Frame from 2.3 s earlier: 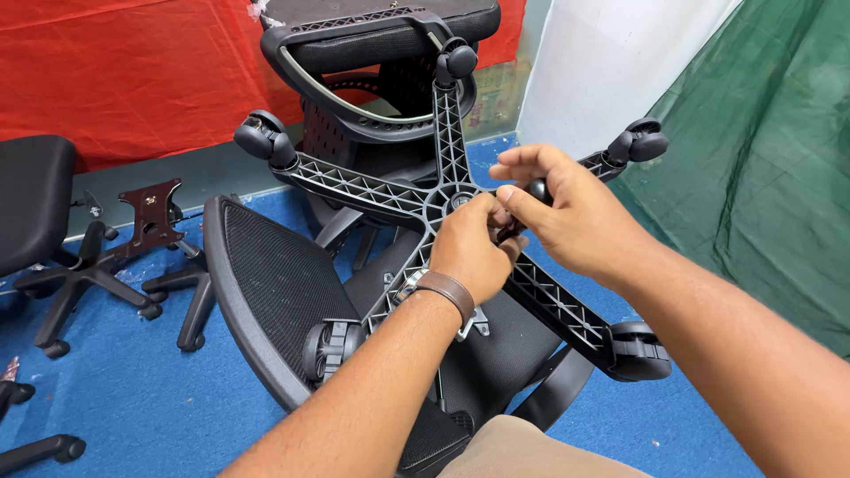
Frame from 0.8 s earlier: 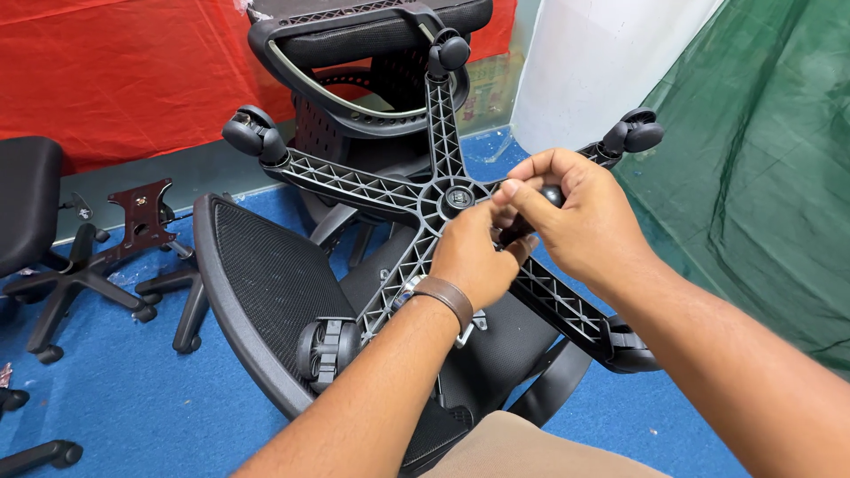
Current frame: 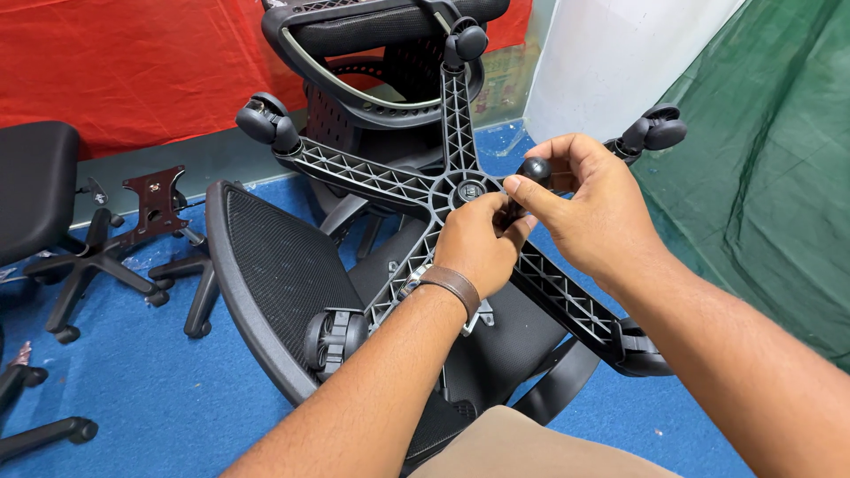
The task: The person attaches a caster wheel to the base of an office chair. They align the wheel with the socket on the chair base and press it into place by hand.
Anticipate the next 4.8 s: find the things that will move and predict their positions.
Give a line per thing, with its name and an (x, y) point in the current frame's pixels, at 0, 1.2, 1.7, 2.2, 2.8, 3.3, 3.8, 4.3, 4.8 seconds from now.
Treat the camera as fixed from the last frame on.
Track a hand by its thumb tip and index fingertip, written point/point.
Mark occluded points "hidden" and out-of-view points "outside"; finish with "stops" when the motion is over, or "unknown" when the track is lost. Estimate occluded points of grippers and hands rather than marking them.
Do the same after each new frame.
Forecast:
black round-ended tool handle: (526, 186) (536, 192) (535, 183) (522, 178) (523, 189) (514, 191) (532, 192) (546, 194) (552, 204)
left hand: (531, 221)/(520, 215) (536, 227)/(525, 216) (532, 225)/(527, 210) (530, 223)/(523, 205) (533, 226)/(525, 213) (527, 225)/(514, 218) (532, 234)/(519, 225) (541, 239)/(529, 220) (552, 244)/(539, 226)
right hand: (511, 183)/(528, 167) (520, 183)/(515, 163) (525, 185)/(533, 154) (513, 181)/(520, 157) (507, 196)/(504, 163) (516, 201)/(506, 159) (516, 203)/(519, 178) (543, 204)/(531, 180) (570, 213)/(544, 189)

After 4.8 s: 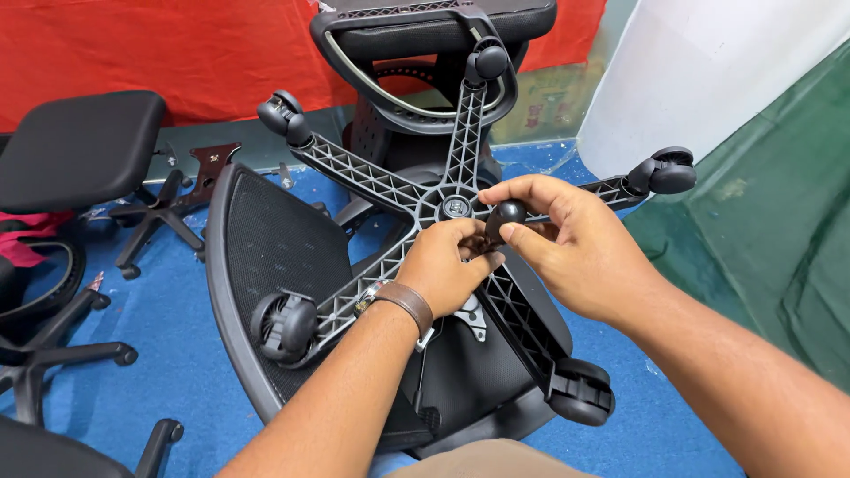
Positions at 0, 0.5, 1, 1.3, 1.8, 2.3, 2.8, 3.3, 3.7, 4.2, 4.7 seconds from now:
black round-ended tool handle: (503, 220) (488, 209) (494, 210) (500, 215) (518, 203) (516, 151) (509, 186) (492, 187) (497, 179) (498, 182) (494, 192)
left hand: (503, 260)/(498, 240) (485, 244)/(484, 227) (493, 245)/(485, 230) (501, 251)/(489, 243) (498, 252)/(496, 226) (490, 208)/(490, 214) (485, 234)/(481, 229) (498, 217)/(495, 196) (499, 210)/(494, 197) (501, 216)/(493, 205) (500, 224)/(492, 208)
right hand: (505, 232)/(489, 204) (488, 211)/(484, 190) (483, 216)/(479, 187) (479, 217)/(491, 190) (496, 199)/(498, 186) (491, 145)/(501, 131) (484, 186)/(490, 174) (486, 201)/(482, 167) (488, 185)/(485, 147) (490, 192)/(479, 165) (477, 195)/(484, 175)

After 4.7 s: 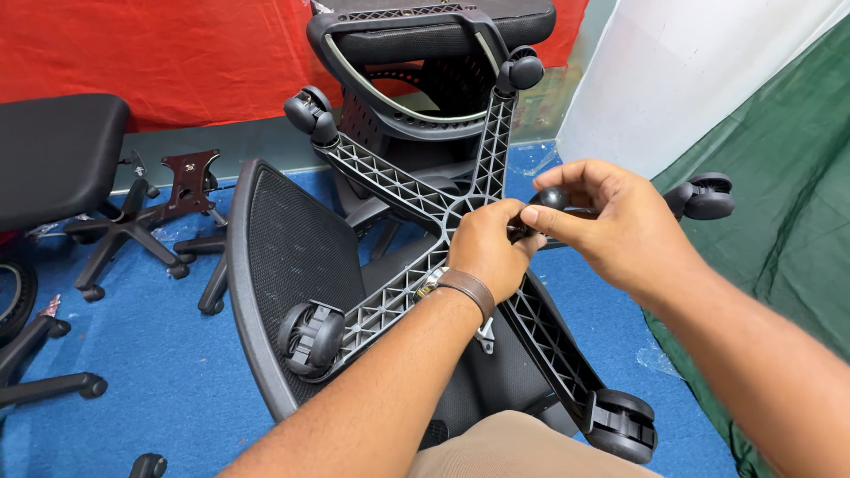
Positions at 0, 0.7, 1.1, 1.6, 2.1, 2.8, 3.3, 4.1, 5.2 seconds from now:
black round-ended tool handle: (541, 208) (542, 211) (542, 218) (537, 219) (553, 217) (546, 231) (536, 234) (544, 228) (545, 217)
left hand: (543, 240)/(533, 224) (541, 241)/(532, 223) (549, 249)/(525, 231) (543, 242)/(530, 233) (545, 246)/(532, 230) (546, 254)/(535, 241) (535, 256)/(523, 240) (531, 253)/(530, 239) (555, 244)/(536, 219)
right hand: (531, 213)/(534, 192) (535, 215)/(539, 191) (529, 215)/(545, 199) (539, 225)/(528, 196) (554, 227)/(546, 201) (535, 239)/(547, 221) (528, 244)/(538, 226) (550, 241)/(537, 206) (536, 224)/(531, 192)

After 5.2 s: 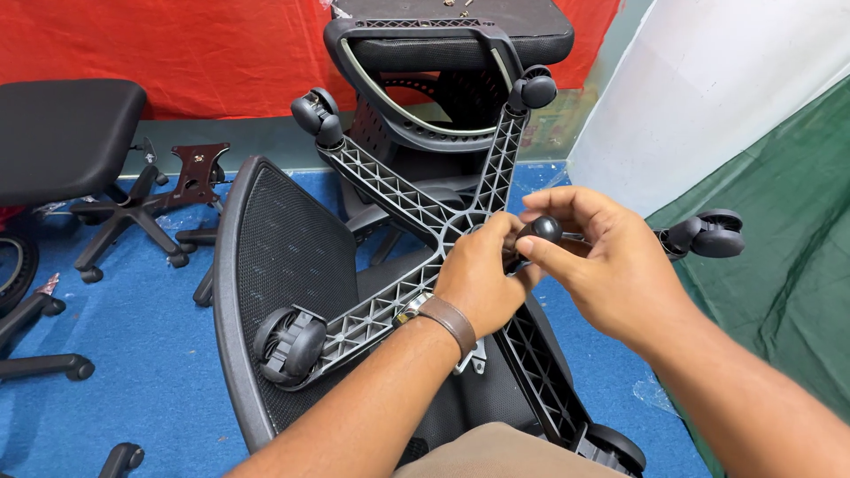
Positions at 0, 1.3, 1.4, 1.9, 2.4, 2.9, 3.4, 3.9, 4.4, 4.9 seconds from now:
black round-ended tool handle: (535, 236) (529, 233) (530, 231) (522, 231) (525, 233) (536, 237) (523, 232) (522, 226) (531, 222) (522, 230)
left hand: (544, 263)/(527, 237) (531, 267)/(520, 248) (530, 260)/(515, 251) (534, 259)/(514, 248) (525, 261)/(522, 246) (531, 264)/(518, 256) (532, 261)/(518, 251) (532, 253)/(519, 251) (527, 254)/(522, 251) (526, 260)/(517, 249)
right hand: (525, 242)/(523, 210) (530, 239)/(525, 213) (529, 240)/(521, 211) (523, 240)/(515, 209) (524, 241)/(501, 215) (524, 242)/(528, 200) (518, 239)/(516, 206) (519, 237)/(516, 205) (529, 232)/(520, 199) (513, 240)/(507, 213)

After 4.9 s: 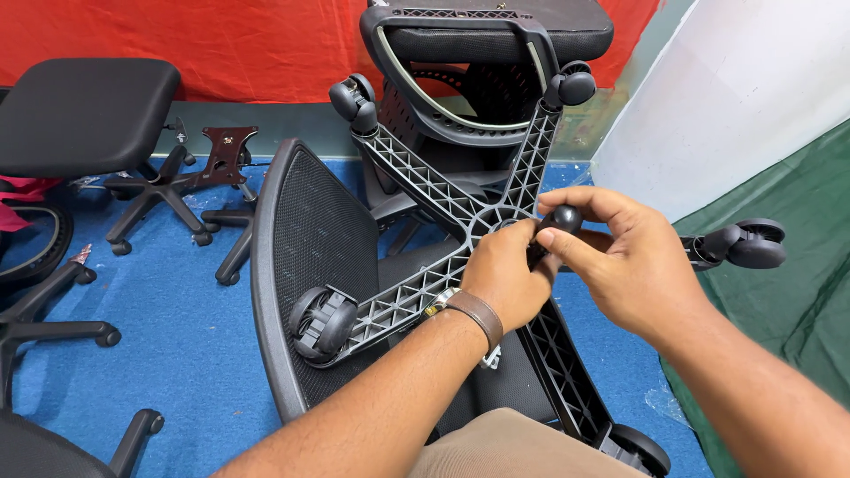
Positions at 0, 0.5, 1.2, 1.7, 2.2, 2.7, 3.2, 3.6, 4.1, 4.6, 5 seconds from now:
black round-ended tool handle: (555, 227) (563, 231) (569, 207) (566, 232) (557, 225) (573, 226) (573, 232) (573, 237) (566, 223) (557, 233) (560, 220)
left hand: (556, 258)/(547, 246) (561, 260)/(544, 247) (556, 242)/(544, 229) (564, 265)/(552, 248) (559, 260)/(540, 249) (561, 258)/(543, 246) (557, 263)/(558, 247) (563, 268)/(537, 255) (553, 254)/(545, 240) (545, 272)/(538, 248) (551, 260)/(531, 245)
right hand: (547, 237)/(541, 209) (547, 230)/(548, 201) (561, 208)/(562, 192) (553, 239)/(557, 205) (551, 236)/(562, 218) (557, 228)/(561, 212) (550, 203)/(562, 188) (545, 226)/(584, 221) (554, 235)/(564, 205) (530, 226)/(540, 225) (543, 228)/(550, 207)

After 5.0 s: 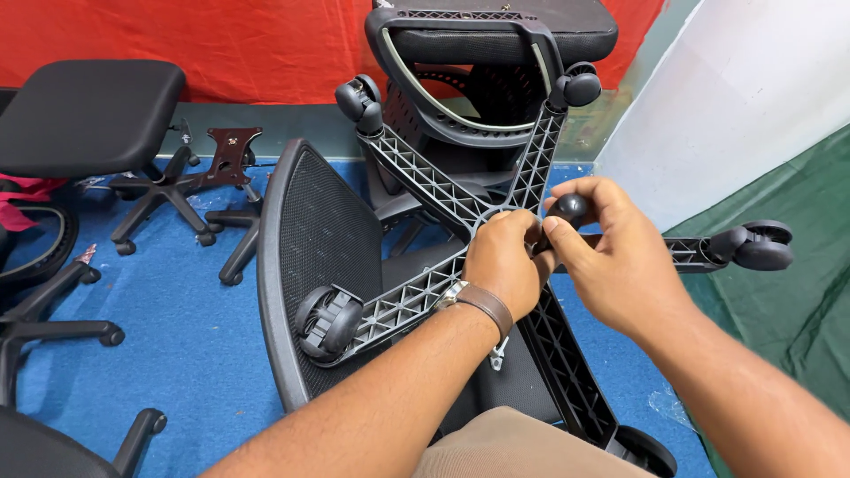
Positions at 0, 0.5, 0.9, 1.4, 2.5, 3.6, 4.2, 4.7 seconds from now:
left hand: (556, 257)/(535, 242) (561, 257)/(554, 237) (561, 251)/(548, 238) (558, 248)/(556, 237) (557, 253)/(543, 241) (560, 253)/(551, 235) (558, 259)/(555, 242) (560, 247)/(557, 226)
right hand: (549, 224)/(555, 204) (545, 210)/(562, 212) (554, 223)/(557, 202) (570, 219)/(581, 189) (548, 221)/(557, 179) (562, 221)/(568, 184) (554, 204)/(580, 183) (561, 218)/(563, 188)

